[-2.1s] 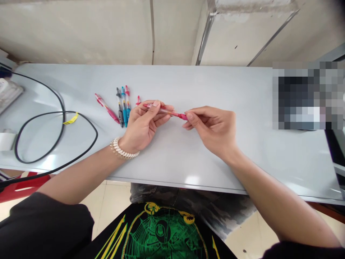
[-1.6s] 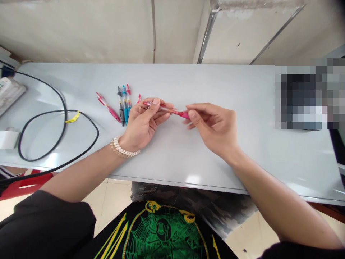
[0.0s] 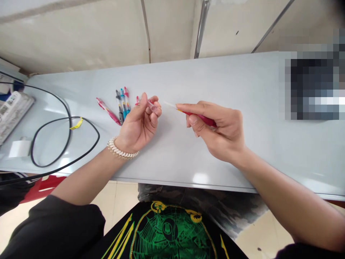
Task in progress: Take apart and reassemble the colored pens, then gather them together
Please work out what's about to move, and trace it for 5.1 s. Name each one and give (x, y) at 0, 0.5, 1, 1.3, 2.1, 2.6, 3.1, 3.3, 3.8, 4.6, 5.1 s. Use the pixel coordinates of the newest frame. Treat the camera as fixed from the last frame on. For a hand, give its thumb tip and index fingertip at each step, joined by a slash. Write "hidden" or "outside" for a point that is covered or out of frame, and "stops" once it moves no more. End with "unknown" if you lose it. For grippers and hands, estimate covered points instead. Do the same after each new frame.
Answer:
red gel pen: (183, 111) (176, 117) (176, 115) (178, 116) (169, 107) (169, 108) (169, 111) (174, 113) (173, 115) (168, 114) (167, 112)
left hand: (143, 93)/(153, 99) (146, 91)/(155, 100) (159, 95)/(159, 103) (168, 107)/(165, 108) (159, 98)/(158, 104) (160, 97)/(157, 101) (163, 97)/(160, 101) (164, 99)/(163, 104) (162, 99)/(158, 93) (161, 100)/(153, 88) (157, 97)/(152, 90)
right hand: (188, 117)/(175, 111) (185, 124)/(173, 121) (186, 123)/(176, 120) (186, 126)/(181, 114) (185, 116)/(181, 114) (181, 116)/(179, 119) (181, 119)/(177, 112) (187, 122)/(186, 110) (183, 121)/(179, 124) (180, 121)/(177, 122) (183, 121)/(173, 120)

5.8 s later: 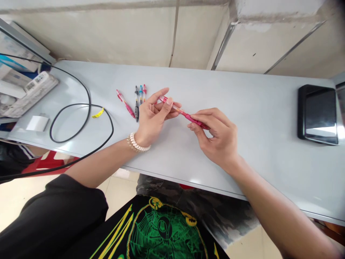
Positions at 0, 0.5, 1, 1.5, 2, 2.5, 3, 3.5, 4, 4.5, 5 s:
left hand: (175, 98)/(169, 87) (176, 101)/(166, 84) (176, 100)/(167, 86) (176, 100)/(165, 85) (176, 99)/(166, 87) (176, 98)/(166, 88) (176, 98)/(167, 87) (177, 99)/(167, 88) (177, 99)/(168, 88) (177, 100)/(169, 89) (178, 101)/(175, 99)

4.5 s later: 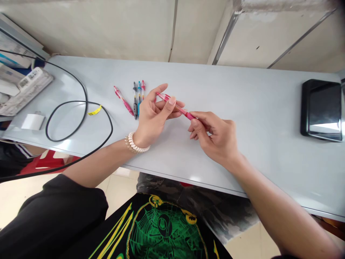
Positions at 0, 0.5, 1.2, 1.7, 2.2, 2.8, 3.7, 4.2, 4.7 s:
red gel pen: (181, 109) (181, 111) (158, 118) (165, 113) (167, 117) (167, 117) hidden hidden hidden
bunch of colored pens: (135, 99) (135, 99) (135, 99) (135, 99) (135, 99) (154, 99) (210, 95) (203, 105) (201, 105)
left hand: (177, 96)/(169, 85) (179, 97)/(176, 95) (149, 79)/(166, 89) (174, 110)/(168, 86) (165, 103)/(157, 85) (172, 112)/(147, 86) (223, 90)/(202, 84) (224, 100)/(204, 101) unknown
right hand: (192, 122)/(188, 120) (189, 122)/(184, 121) (200, 109)/(197, 120) (192, 117)/(191, 121) (188, 127)/(185, 129) (186, 129)/(181, 130) (218, 99)/(214, 105) (207, 102)/(208, 111) (205, 105)/(207, 117)

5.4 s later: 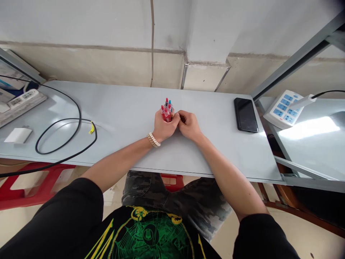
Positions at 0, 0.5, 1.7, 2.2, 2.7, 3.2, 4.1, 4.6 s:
bunch of colored pens: (167, 112) (171, 114) (173, 122) (173, 121) (174, 120) (175, 119) (176, 116) (175, 120)
left hand: (182, 113)/(171, 119) (183, 116)/(174, 120) (188, 122)/(173, 127) (190, 121)/(176, 126) unknown
right hand: (177, 120)/(176, 123) (178, 120)/(174, 121) (178, 124)/(175, 122) (178, 121)/(176, 121) (177, 120)/(179, 123) (177, 122)/(181, 124) (176, 121)/(181, 124) (178, 128)/(173, 112)

